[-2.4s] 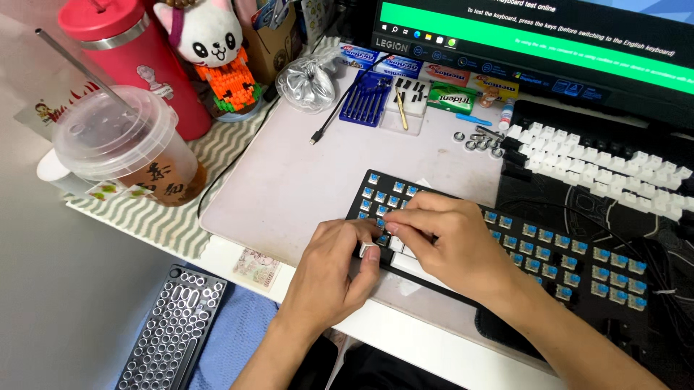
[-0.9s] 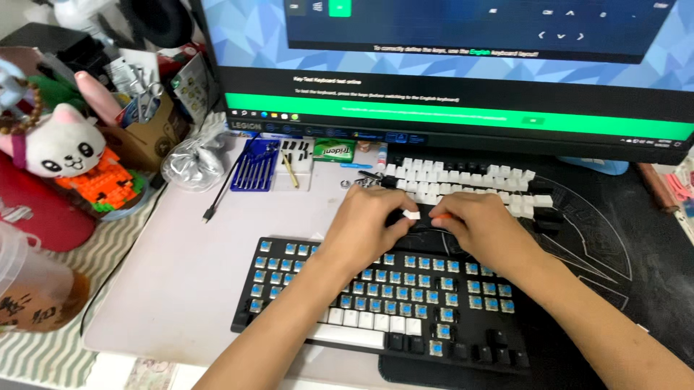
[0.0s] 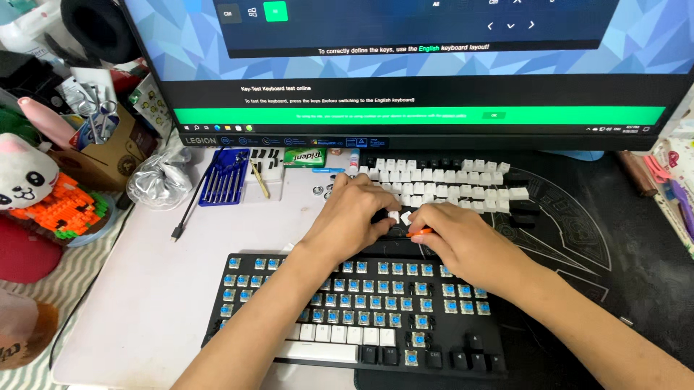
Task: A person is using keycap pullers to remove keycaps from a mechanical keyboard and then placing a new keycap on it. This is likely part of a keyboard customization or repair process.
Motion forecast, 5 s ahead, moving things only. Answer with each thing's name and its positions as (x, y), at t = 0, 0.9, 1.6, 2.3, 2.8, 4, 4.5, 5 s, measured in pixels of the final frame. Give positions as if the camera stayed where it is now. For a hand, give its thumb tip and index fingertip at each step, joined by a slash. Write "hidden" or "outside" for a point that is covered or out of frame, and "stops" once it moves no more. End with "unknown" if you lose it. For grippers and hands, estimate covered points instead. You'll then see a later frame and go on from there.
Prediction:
orange keycap puller: (421, 232) (291, 305) (357, 253) (409, 212) hidden (281, 330) stops
white keycap: (283, 321) (283, 321) (350, 267) (415, 215) (423, 214) (409, 217) stops
white keycap: (294, 331) (294, 331) (294, 331) (294, 331) (294, 331) (283, 339) stops
left hand: (390, 225)/(392, 214) (247, 328)/(253, 288) (278, 376)/(256, 325) (281, 372)/(262, 324) (284, 367)/(265, 319) (282, 371)/(262, 320) stops
right hand: (416, 232)/(419, 235) (287, 311)/(280, 301) (260, 343)/(265, 346) (407, 215)/(407, 215) (447, 233)/(430, 233) (276, 331)/(268, 326) (280, 316)/(276, 311) (281, 332)/(278, 330)

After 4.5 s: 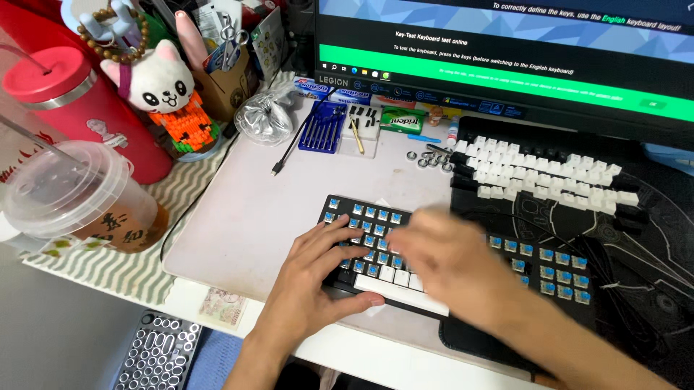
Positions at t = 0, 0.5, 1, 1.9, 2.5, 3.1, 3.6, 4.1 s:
orange keycap puller: (389, 265) (389, 266) (404, 244) (540, 220) (538, 208) (401, 268) (394, 275) hidden
white keycap: (387, 274) (387, 275) (398, 256) (532, 211) (523, 198) stops
right hand: (394, 250)/(390, 245) (386, 266)/(381, 266) (405, 249)/(401, 243) (541, 223)/(545, 223) (534, 214)/(527, 204) (404, 269)/(395, 261) (394, 271)/(402, 282) (402, 281)/(399, 289)

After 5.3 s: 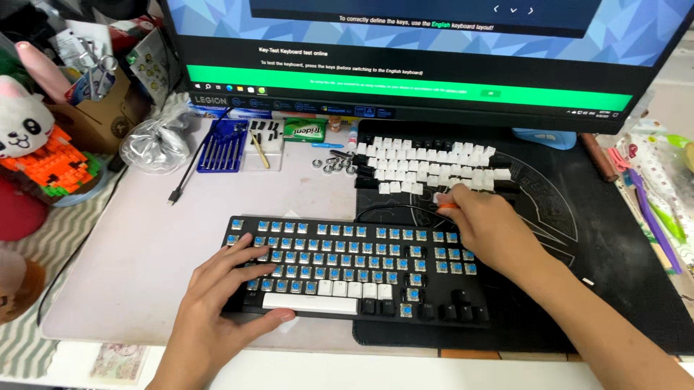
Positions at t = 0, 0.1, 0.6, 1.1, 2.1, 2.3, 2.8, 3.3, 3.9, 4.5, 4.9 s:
orange keycap puller: (447, 206) (444, 202) (444, 191) (382, 262) hidden hidden hidden hidden hidden hidden (383, 235)
white spacebar keycap: (310, 303) (310, 303) (310, 303) (310, 303) (314, 303) (308, 302) (302, 291) (490, 205) (442, 189) (415, 200) (415, 201)
white keycap: (440, 198) (433, 193) (428, 187) stops
left hand: (290, 315)/(275, 270) (290, 315)/(275, 270) (291, 314)/(276, 270) (297, 316)/(291, 286) (301, 312)/(296, 288) (302, 309)/(297, 288) (298, 303)/(293, 280) (211, 286)/(233, 268) (225, 289)/(236, 264) (234, 288)/(246, 263) (285, 316)/(270, 280)
right hand: (443, 210)/(449, 207) (442, 208)/(447, 208) (444, 195)/(441, 190) (381, 267)/(372, 259) (331, 321)/(327, 289) (330, 314)/(326, 292) (330, 302)/(333, 289) (507, 224)/(508, 214) (459, 200)/(455, 187) (436, 201)/(431, 190) (383, 248)/(366, 225)

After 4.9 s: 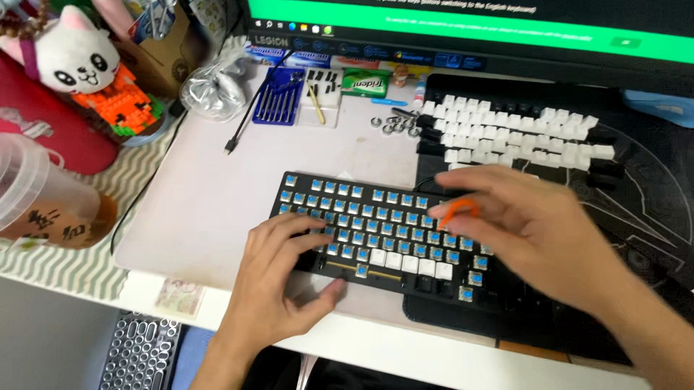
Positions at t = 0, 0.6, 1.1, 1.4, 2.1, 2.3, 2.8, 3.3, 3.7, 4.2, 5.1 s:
orange keycap puller: (460, 209) (372, 251) (387, 226) (509, 166) (568, 183) (577, 190) (567, 179) (549, 175) (403, 242) (386, 261) (567, 177)
white keycap: (377, 257) (376, 260) (383, 238) (494, 179) (556, 180) (557, 182) (539, 165) (517, 164) stops
white keycap: (394, 261) (394, 261) (394, 261) (394, 261) (394, 261) (394, 261) (394, 261) (394, 261) (394, 261) (389, 265) (511, 204)
left hand: (341, 280)/(329, 241) (349, 285)/(332, 262) (347, 286)/(329, 270) stops
right hand: (457, 223)/(440, 195) (376, 251)/(369, 246) (380, 227)/(383, 228) (503, 167)/(504, 170) (568, 185)/(567, 184) (575, 193)/(581, 191) (584, 165)/(583, 174) (563, 161)/(560, 164) (411, 249)/(400, 237) (390, 262)/(384, 262) (563, 182)/(562, 179)

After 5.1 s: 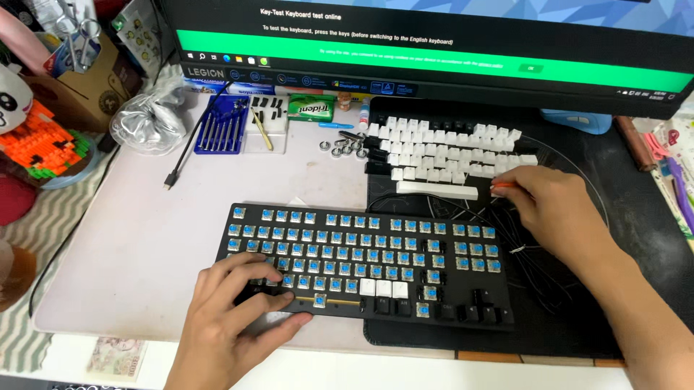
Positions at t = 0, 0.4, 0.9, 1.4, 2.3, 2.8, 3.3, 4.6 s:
orange keycap puller: (502, 185) (510, 192) (493, 183) (379, 267) (360, 286) (374, 271) (368, 284) (508, 192)
white keycap: (456, 214) (494, 189) (471, 178) stops
white keycap: (368, 287) (368, 287) (368, 287) (368, 287) (362, 293) (365, 287) (364, 291) (495, 185)
right hand: (499, 190)/(498, 187) (510, 197)/(512, 195) (496, 185)/(492, 183) (379, 274)/(373, 266) (359, 294)/(363, 291) (372, 277)/(368, 275) (370, 285)/(363, 283) (506, 197)/(512, 196)

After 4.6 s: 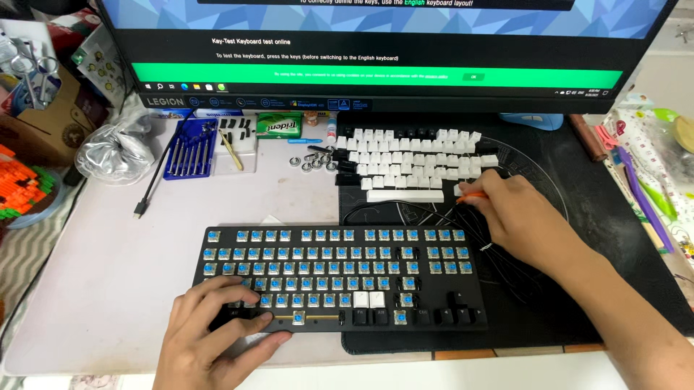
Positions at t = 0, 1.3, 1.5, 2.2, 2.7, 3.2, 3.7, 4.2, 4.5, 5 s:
orange keycap puller: (472, 196) (362, 300) (411, 237) (483, 206) (477, 201) (437, 235) (372, 306) (505, 180) (486, 200) (487, 206)
white keycap: (361, 299) (360, 306) (398, 244) (471, 203) (462, 187) stops
white keycap: (377, 299) (377, 299) (377, 299) (377, 299) (377, 299) (377, 299) (436, 240) (493, 184) (476, 200) (473, 189)
right hand: (471, 200)/(477, 199) (365, 299)/(357, 301) (413, 233)/(408, 235) (481, 209)/(483, 207) (475, 205)/(477, 204) (440, 236)/(435, 235) (373, 310)/(369, 306) (506, 179)/(505, 180) (487, 206)/(482, 199) (488, 209)/(498, 210)

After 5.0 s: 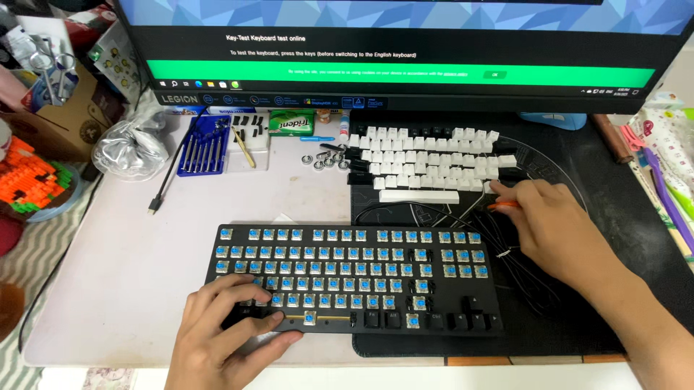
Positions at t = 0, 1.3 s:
orange keycap puller: (503, 205) (443, 274)
right hand: (504, 208)/(515, 209) (448, 278)/(440, 267)

